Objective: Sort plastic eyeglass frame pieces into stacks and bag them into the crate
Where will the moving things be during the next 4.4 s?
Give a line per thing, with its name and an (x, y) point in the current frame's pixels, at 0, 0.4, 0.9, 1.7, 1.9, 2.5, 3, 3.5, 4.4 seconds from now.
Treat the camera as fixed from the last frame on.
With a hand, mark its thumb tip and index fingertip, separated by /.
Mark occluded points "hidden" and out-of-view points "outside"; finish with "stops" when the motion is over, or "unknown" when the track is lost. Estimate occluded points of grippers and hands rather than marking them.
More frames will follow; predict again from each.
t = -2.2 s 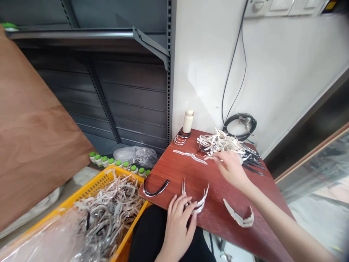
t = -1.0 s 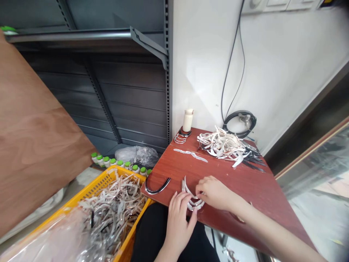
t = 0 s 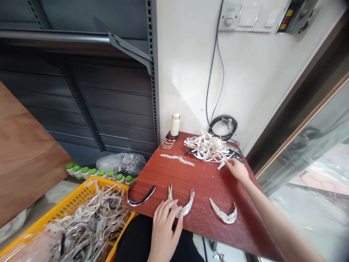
white curved frame piece: (222, 164) (237, 163) (234, 176) (223, 200) stops
thin white curved frame piece: hidden hidden hidden (218, 161) (220, 162) (214, 187) (215, 189) (209, 176) (181, 197)
left hand: (178, 216)/(182, 208) (179, 215)/(181, 206) (180, 216)/(182, 207) (180, 215)/(182, 207) (180, 216)/(182, 207) (180, 215)/(182, 207) (180, 216)/(182, 207) (180, 215)/(180, 202) (177, 217)/(179, 215)
right hand: (226, 161)/(228, 163) (239, 155)/(242, 159) (229, 174)/(227, 172) (222, 161)/(220, 161) (223, 163)/(222, 164) (219, 186)/(215, 188) (221, 191)/(219, 196) (209, 172)/(210, 177) (183, 194)/(183, 200)

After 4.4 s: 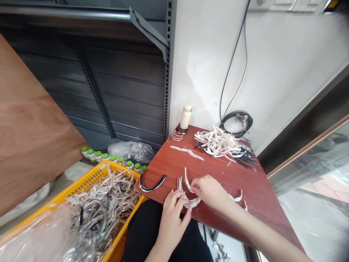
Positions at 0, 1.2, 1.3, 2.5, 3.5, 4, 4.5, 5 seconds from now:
white curved frame piece: hidden (222, 151) (225, 151) (229, 194) (231, 199) stops
white curved frame piece: hidden hidden hidden hidden (236, 141) (230, 177) (222, 183) (231, 189)
right hand: (193, 186)/(192, 192) (219, 150)/(217, 151) (222, 148)/(220, 150) (235, 201)/(237, 202) (235, 142)/(235, 144) (233, 177)/(231, 165) (225, 186)/(222, 185) (228, 169)/(226, 171)

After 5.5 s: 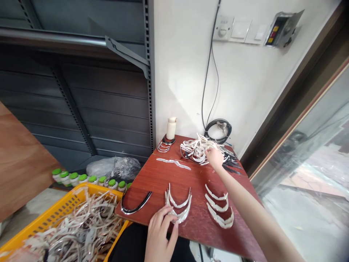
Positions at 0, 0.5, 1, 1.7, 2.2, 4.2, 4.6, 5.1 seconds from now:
white curved frame piece: (207, 151) (219, 157) (219, 192) (214, 194) (215, 194) hidden hidden hidden
left hand: (174, 223)/(176, 220) (175, 224)/(177, 221) (175, 224)/(177, 219) (175, 223)/(177, 219) (175, 224)/(177, 219) outside outside outside
right hand: (206, 150)/(206, 153) (224, 156)/(223, 159) (213, 190)/(215, 188) (218, 197)/(217, 198) (223, 205)/(222, 206) unknown

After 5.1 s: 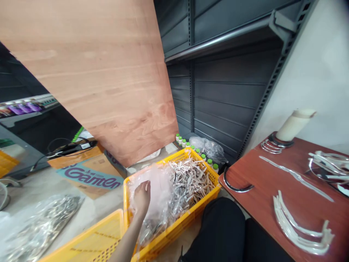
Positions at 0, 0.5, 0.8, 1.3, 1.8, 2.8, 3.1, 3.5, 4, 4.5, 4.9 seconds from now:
clear plastic zip bag: (148, 191) (255, 261) outside outside outside outside outside outside outside stops
left hand: (152, 184)/(149, 183) outside outside/(252, 261) unknown

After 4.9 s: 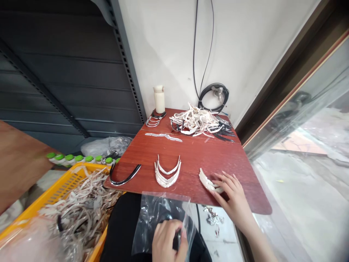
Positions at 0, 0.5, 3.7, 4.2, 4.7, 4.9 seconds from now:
stack of white curved frame pieces: (209, 186) (211, 193) hidden hidden hidden hidden
left hand: (181, 230)/(183, 232) (183, 239)/(188, 232) unknown
right hand: (213, 192)/(213, 185) (212, 197)/(213, 195) (155, 249)/(142, 215) unknown

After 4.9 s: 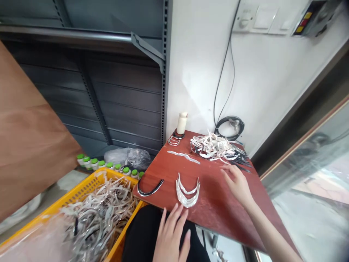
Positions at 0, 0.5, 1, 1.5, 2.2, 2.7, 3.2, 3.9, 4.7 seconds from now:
white curved frame piece: hidden (202, 151) (209, 153) (220, 178) (217, 212) (216, 213) stops
black curved frame piece: hidden hidden hidden hidden hidden (203, 155) (201, 156) (194, 150) (178, 157)
left hand: (184, 229)/(187, 212) (191, 217)/(193, 202) (190, 217)/(193, 201) (190, 218)/(193, 202) (231, 240)/(229, 217) (229, 239)/(223, 220) (222, 235)/(220, 221) (220, 238)/(219, 221) (191, 218)/(196, 210)
right hand: (222, 170)/(220, 169) (201, 155)/(201, 155) (207, 149)/(207, 153) (227, 165)/(226, 169) (222, 181)/(221, 182) (208, 156)/(205, 157) (205, 157)/(201, 156) (201, 144)/(204, 149) (175, 147)/(181, 151)

